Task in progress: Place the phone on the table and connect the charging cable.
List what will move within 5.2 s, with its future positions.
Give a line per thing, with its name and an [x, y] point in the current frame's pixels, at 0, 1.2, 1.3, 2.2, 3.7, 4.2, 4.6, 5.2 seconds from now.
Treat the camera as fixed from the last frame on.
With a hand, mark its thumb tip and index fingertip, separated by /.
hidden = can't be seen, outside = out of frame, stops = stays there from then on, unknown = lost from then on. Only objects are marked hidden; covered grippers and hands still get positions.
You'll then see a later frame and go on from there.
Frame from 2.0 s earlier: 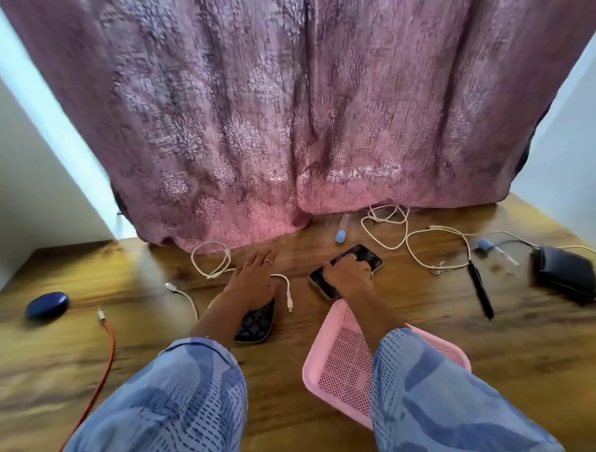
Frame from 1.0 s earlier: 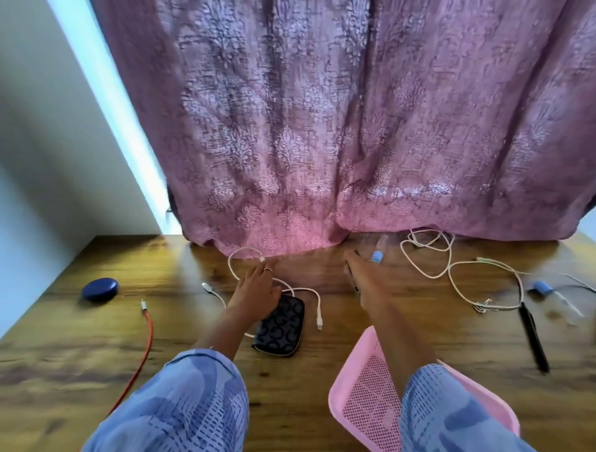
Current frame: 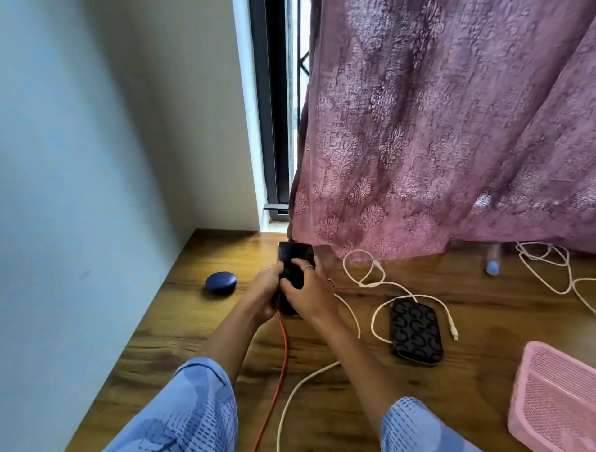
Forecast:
black smartphone: [295, 275] [256, 275] [261, 260] [288, 240] [291, 274] [288, 290] [291, 292] [291, 299]
red charging cable: [282, 373] [288, 365] [292, 354] [306, 375] [305, 384] [295, 408] stops
cream charging cable: [321, 371] [321, 371] [321, 371] [321, 371] [321, 371] [321, 371] [327, 366] [329, 381]
left hand: [282, 266]/[297, 269] [232, 265]/[247, 265] [236, 250]/[254, 251] [257, 230]/[282, 230] [276, 258]/[288, 263] [278, 274]/[282, 278] [270, 278]/[275, 284] [234, 278]/[227, 259]
right hand: [279, 280]/[292, 259] [297, 287]/[296, 289] [300, 283]/[299, 287] [299, 288]/[295, 294] [309, 301]/[304, 317] [325, 298]/[335, 289] [338, 300]/[337, 302] [345, 305]/[344, 310]

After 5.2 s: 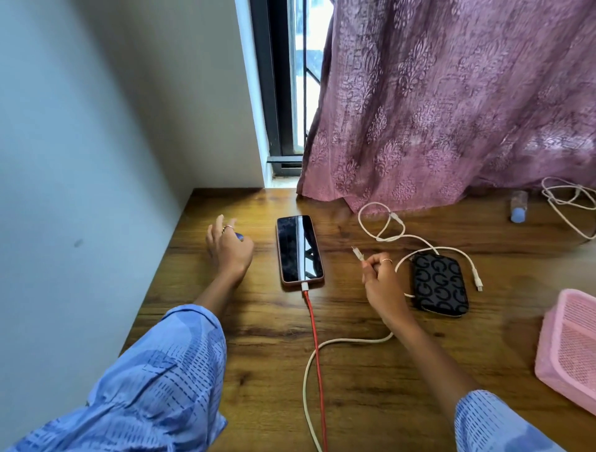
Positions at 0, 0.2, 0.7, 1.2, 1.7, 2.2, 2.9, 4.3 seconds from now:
cream charging cable: [359, 341] [364, 342] [368, 349] [402, 396] [381, 415] [370, 410] [359, 381] [365, 357]
dark blue earphone case: [237, 238] [237, 241] [258, 253] [299, 239] [309, 240] [312, 241] [325, 251] [353, 249]
left hand: [242, 239]/[233, 219] [247, 242]/[237, 228] [267, 234]/[262, 247] [301, 217]/[308, 230] [310, 216]/[321, 235] [307, 213]/[319, 227] [325, 224]/[331, 232] [359, 234]/[347, 242]
right hand: [364, 261]/[364, 266] [365, 262]/[364, 267] [372, 261]/[362, 253] [360, 256]/[350, 262] [341, 254]/[329, 273] [337, 257]/[325, 285] [341, 268]/[332, 294] [377, 267]/[367, 270]

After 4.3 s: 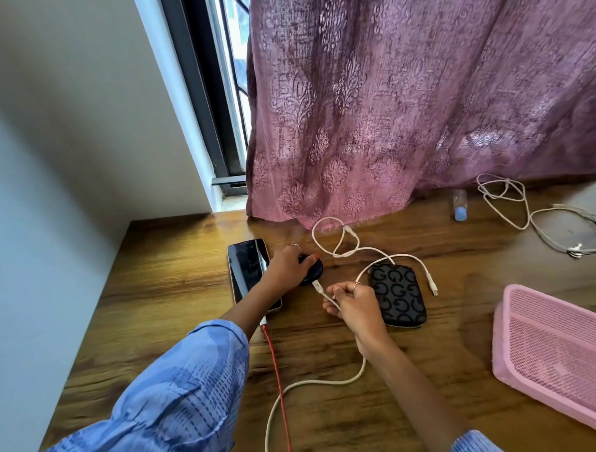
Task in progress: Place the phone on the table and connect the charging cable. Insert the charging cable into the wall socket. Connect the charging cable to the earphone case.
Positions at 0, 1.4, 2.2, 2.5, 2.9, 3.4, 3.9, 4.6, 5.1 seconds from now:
cream charging cable: [335, 382] [313, 366] stops
left hand: [315, 254]/[304, 262] outside outside outside outside outside outside/[104, 438] [219, 346]/[202, 302] [285, 305]/[274, 260]
right hand: [336, 287]/[326, 292] outside outside outside outside outside outside [305, 294]/[290, 264] [301, 283]/[290, 256]

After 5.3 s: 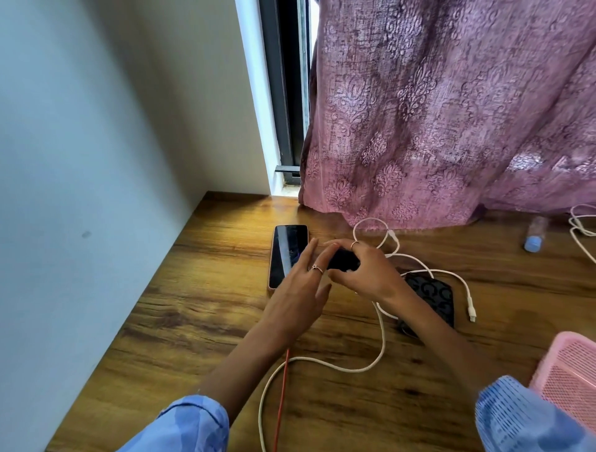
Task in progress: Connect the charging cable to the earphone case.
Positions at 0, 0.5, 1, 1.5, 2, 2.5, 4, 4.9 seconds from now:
black smartphone: [288, 255] [288, 255] [288, 255] [288, 255] [288, 255] [288, 255] [288, 253] [277, 229]
red charging cable: [283, 391] [283, 391] [283, 391] [283, 391] [283, 391] [283, 391] [283, 391] [290, 354]
cream charging cable: [335, 367] [330, 364] [307, 351] [321, 362] [347, 379] [337, 376] stops
dark blue earphone case: [343, 261] [338, 271] [344, 268] [349, 261] [344, 273] [345, 280] hidden [341, 283]
left hand: [331, 282]/[338, 237] [340, 283]/[340, 251] [349, 283]/[348, 252] [352, 278]/[351, 246] [344, 285]/[353, 256] [330, 290]/[346, 260] [268, 237]/[286, 244] [257, 237]/[259, 221]
right hand: [328, 272]/[321, 245] [360, 259]/[341, 259] [363, 279]/[353, 255] [368, 271]/[357, 245] [354, 273]/[349, 260] [353, 285]/[348, 266] [309, 262]/[302, 248] [305, 247]/[295, 218]

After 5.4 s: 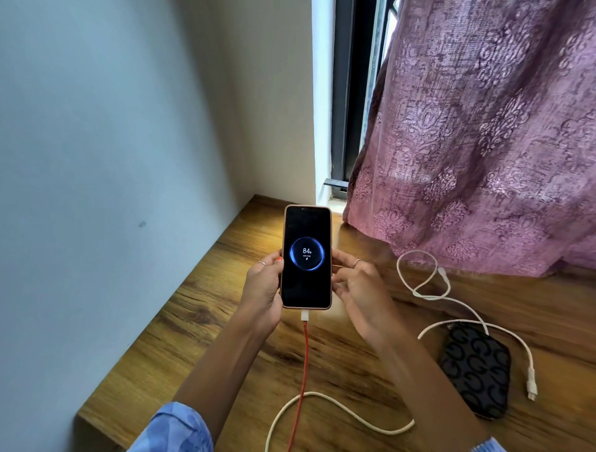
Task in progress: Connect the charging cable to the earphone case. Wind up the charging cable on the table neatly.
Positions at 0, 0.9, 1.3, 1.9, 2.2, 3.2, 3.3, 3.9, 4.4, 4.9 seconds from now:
black smartphone: [307, 257] [295, 284] [298, 285] [291, 284] [291, 284] [291, 284] [291, 284] [291, 284] hidden hidden
red charging cable: [304, 380] [283, 398] [283, 398] [283, 398] [283, 398] [283, 398] [283, 398] [283, 398] hidden hidden
white charging cable: [449, 299] [449, 299] [449, 299] [449, 299] [449, 299] [461, 305] [465, 305] outside outside outside
left hand: [291, 261]/[292, 246] [281, 268]/[291, 282] [296, 265]/[294, 274] [372, 325]/[371, 336] [482, 407]/[468, 414] [461, 328]/[457, 342] [459, 325]/[468, 345] outside unknown
right hand: [333, 282]/[323, 251] [311, 301]/[294, 292] [331, 311]/[320, 303] [415, 365]/[401, 357] outside/[512, 443] [523, 347]/[516, 339] [525, 339]/[520, 331] outside unknown

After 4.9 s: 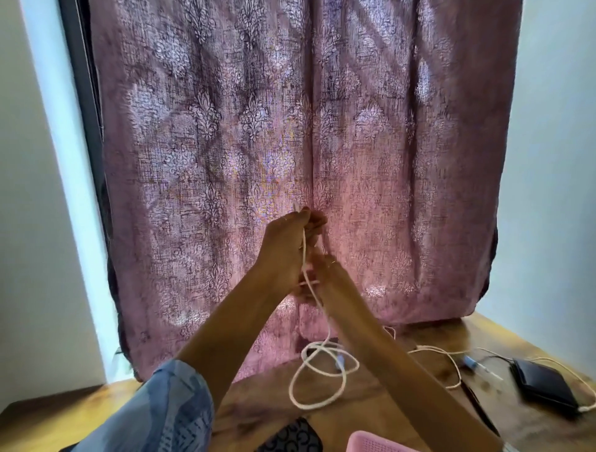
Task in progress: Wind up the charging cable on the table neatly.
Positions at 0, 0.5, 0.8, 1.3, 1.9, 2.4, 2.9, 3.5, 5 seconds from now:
white charging cable: [324, 322] [395, 308] [426, 322] [426, 353] [517, 332] outside outside outside [571, 257]
left hand: [310, 212]/[325, 216] [327, 252]/[333, 263] [345, 223]/[366, 229] [393, 212]/[386, 185] [474, 270]/[467, 297] [541, 248]/[543, 281] [571, 214]/outside [523, 195]/[558, 203] [517, 172]/[554, 178]
right hand: [308, 248]/[294, 259] [361, 238]/[351, 258] [398, 244]/[388, 266] [406, 289]/[398, 307] [459, 298]/[458, 303] [564, 299]/[571, 303] outside outside [582, 281]/[562, 302]

